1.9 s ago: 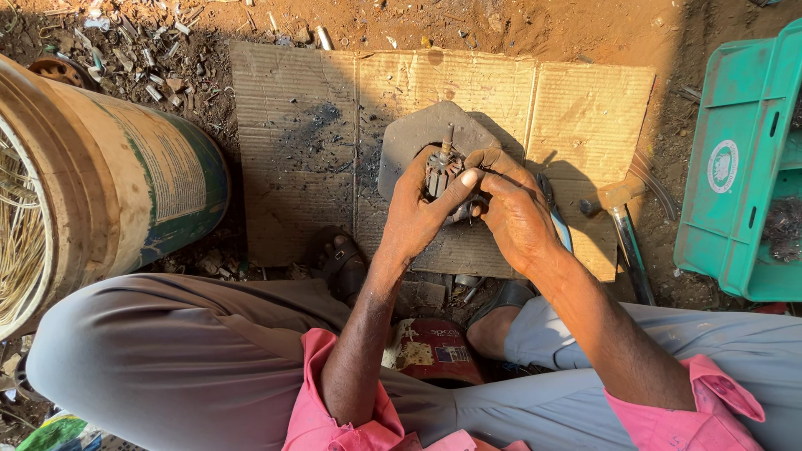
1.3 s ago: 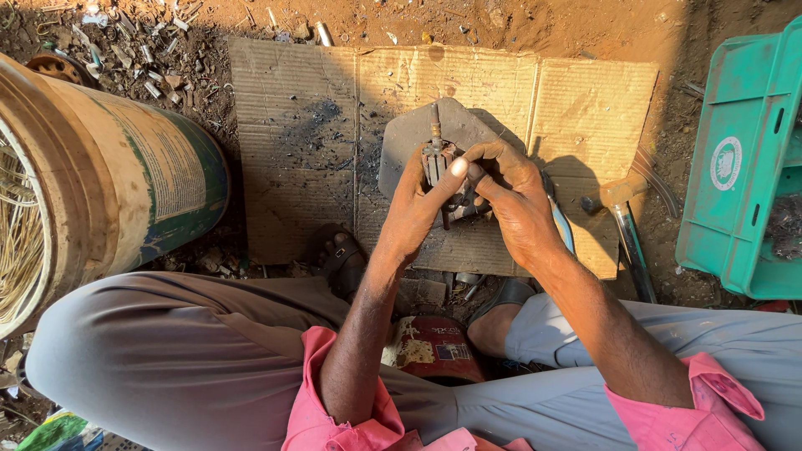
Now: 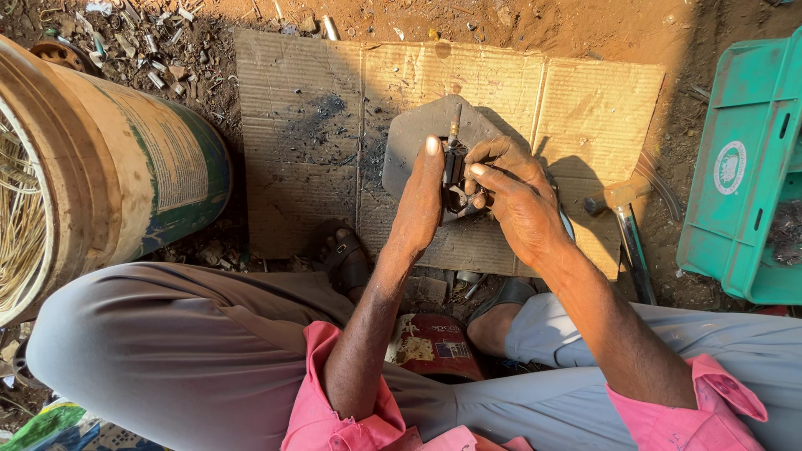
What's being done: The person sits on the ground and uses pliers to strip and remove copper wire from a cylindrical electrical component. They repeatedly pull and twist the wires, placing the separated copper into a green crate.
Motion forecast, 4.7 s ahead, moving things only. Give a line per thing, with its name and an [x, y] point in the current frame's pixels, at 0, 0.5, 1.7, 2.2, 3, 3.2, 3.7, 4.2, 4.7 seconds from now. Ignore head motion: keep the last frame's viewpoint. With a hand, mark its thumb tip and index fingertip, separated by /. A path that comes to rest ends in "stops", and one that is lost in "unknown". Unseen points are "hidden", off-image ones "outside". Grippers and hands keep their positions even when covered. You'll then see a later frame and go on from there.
small tuft of copper wire: hidden hidden hidden [512, 156] [536, 158] [542, 160] [558, 175] [542, 188] [527, 181]
left hand: [428, 146]/[454, 147] [415, 152]/[444, 143] [446, 155]/[444, 153] [427, 148]/[449, 144] [417, 138]/[461, 142] [420, 138]/[461, 141] [417, 142]/[460, 149] [417, 139]/[462, 149] [419, 140]/[469, 161]
right hand: [474, 169]/[473, 163] [463, 189]/[459, 186] [472, 187]/[473, 181] [512, 178]/[519, 171] [535, 179]/[541, 132] [534, 182]/[544, 147] [564, 184]/[544, 136] [559, 202]/[541, 184] [528, 189]/[534, 176]

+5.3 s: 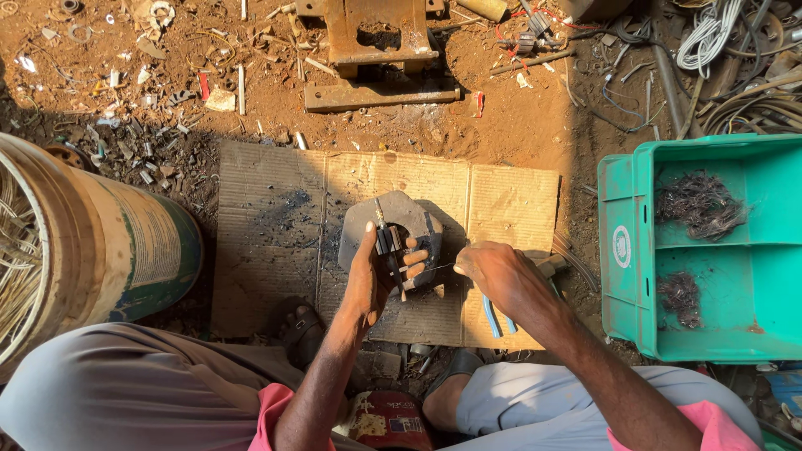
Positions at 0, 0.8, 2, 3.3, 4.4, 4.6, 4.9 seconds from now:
dark rotor core with thin shaft: [388, 241] [386, 246] [387, 243] [382, 243] [437, 261] [518, 148] [588, 50]
small tuft of copper wire: [459, 263] [445, 271] [459, 285] [613, 196] hidden hidden hidden
left hand: [367, 225]/[407, 236] [375, 228]/[415, 244] [383, 221]/[411, 237] [397, 236]/[412, 226] [450, 286]/[437, 241] [442, 276]/[414, 224] [395, 229]/[380, 207]
right hand: [459, 263]/[469, 267] [451, 280]/[446, 266] [470, 278]/[470, 275] [605, 201]/[615, 175] [436, 268]/[442, 242] [515, 155]/[533, 142] [521, 157]/[562, 108]

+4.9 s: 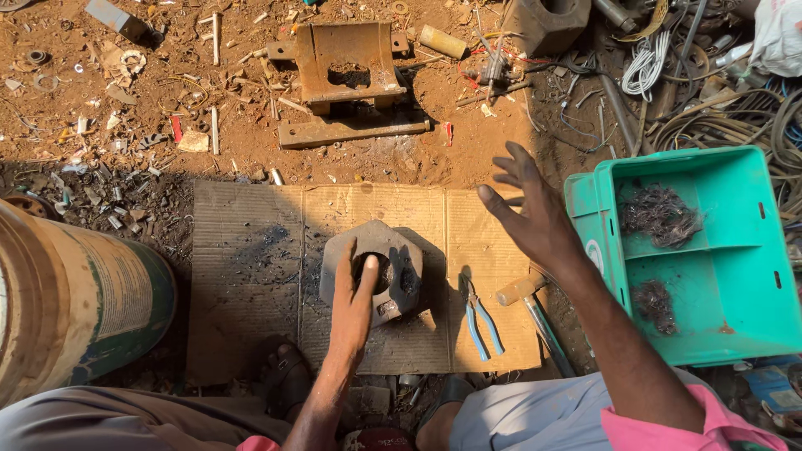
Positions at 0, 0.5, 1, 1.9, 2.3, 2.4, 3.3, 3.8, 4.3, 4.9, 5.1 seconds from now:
copper-wound motor armature: hidden hidden hidden hidden hidden hidden hidden hidden hidden [467, 295] [437, 288]
left hand: [369, 264]/[352, 241] [361, 279]/[333, 226] [413, 280]/[389, 254] [437, 291]/[415, 259] [428, 288]/[407, 259] [424, 285]/[404, 259] [411, 282]/[404, 251] [405, 283]/[390, 258] [411, 282]/[393, 259] [462, 329]/[463, 270] [438, 314]/[432, 271]
right hand: [485, 187]/[517, 138] [405, 253]/[392, 239] [499, 186]/[474, 132] [415, 386]/[368, 319] [756, 334]/[787, 272] [801, 379]/outside outside outside unknown

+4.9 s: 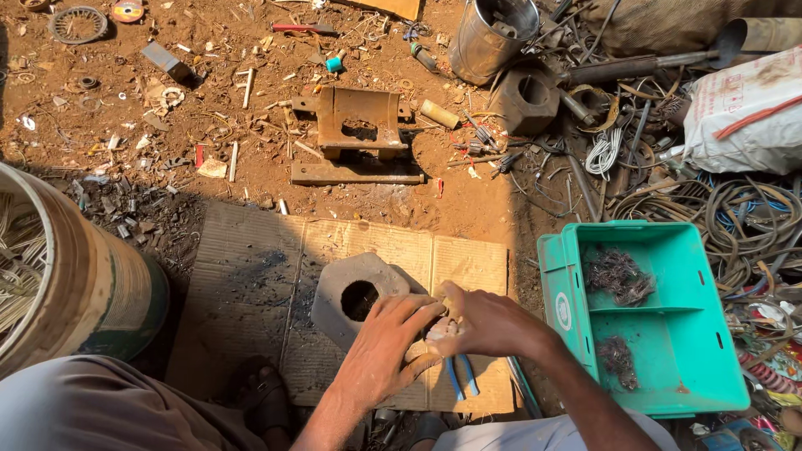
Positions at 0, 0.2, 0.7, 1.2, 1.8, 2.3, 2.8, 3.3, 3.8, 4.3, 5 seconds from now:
copper-wound motor armature: [441, 330] [414, 323] [384, 311] [384, 309] [386, 311] [389, 314] [392, 318] [388, 317] [396, 325] [370, 307] [311, 297]
left hand: [436, 361]/[439, 305] [414, 347]/[410, 306] [399, 324]/[378, 292] [398, 325]/[374, 291] [399, 328]/[374, 296] [407, 330]/[382, 304] [410, 333]/[388, 309] [410, 332]/[387, 308] [414, 343]/[396, 319] [382, 314]/[369, 303] [297, 303]/[340, 294]
right hand: [438, 351]/[446, 294] [407, 340]/[410, 297] [406, 311]/[400, 293] [413, 310]/[402, 289] [409, 311]/[405, 284] [417, 314]/[406, 293] [422, 317]/[408, 285] [409, 321]/[401, 300] [406, 313]/[406, 303] [427, 349]/[424, 327] [335, 321]/[339, 328]

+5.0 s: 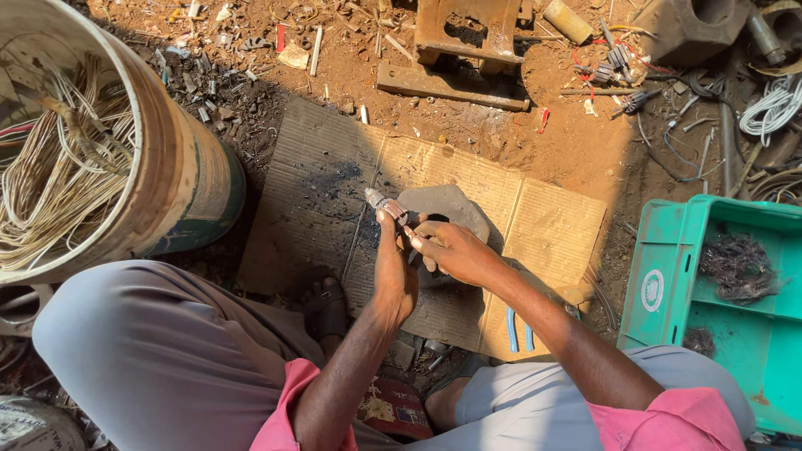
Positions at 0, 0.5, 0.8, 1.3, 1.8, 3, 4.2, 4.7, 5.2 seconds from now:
copper-wound motor armature: [393, 210] [378, 177] [395, 214] [376, 216] [369, 193] [381, 199] [375, 207] [365, 203] [354, 188]
left hand: [380, 213]/[423, 214] [421, 243]/[421, 237] [453, 317]/[436, 301] [446, 318]/[432, 300] [442, 307]/[438, 290] [439, 305]/[434, 284] [434, 300]/[430, 286] [437, 293]/[432, 281] [432, 287]/[427, 282]
right hand: [415, 241]/[415, 249] [411, 213]/[415, 211] [409, 221]/[421, 222] [384, 224]/[399, 228] [394, 214]/[406, 218] [403, 213]/[411, 202] [392, 208]/[404, 207] [383, 196]/[393, 209] [385, 188]/[401, 212]

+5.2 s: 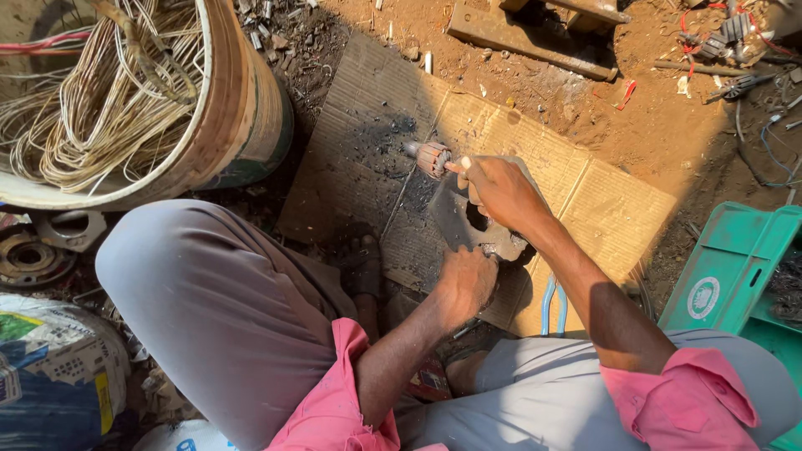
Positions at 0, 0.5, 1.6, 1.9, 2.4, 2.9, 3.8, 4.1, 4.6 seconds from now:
copper-wound motor armature: [432, 159] [447, 177] [437, 172] [460, 188] [497, 185] [496, 195] [496, 194] [494, 195] [482, 197]
left hand: [486, 279]/[481, 272] [529, 257]/[529, 269] [482, 292]/[482, 279] [483, 287]/[479, 277] [478, 211]/[489, 210] [484, 194]/[498, 202] [497, 205]/[500, 196] [499, 206]/[498, 199] [499, 209]/[487, 190]
right hand: [467, 166]/[475, 194] [466, 186]/[480, 198] [472, 185]/[473, 200] [482, 190]/[480, 215] [532, 199]/[522, 226] [531, 218]/[516, 232] [530, 222]/[520, 214] [527, 220]/[527, 204] [511, 224]/[515, 205]

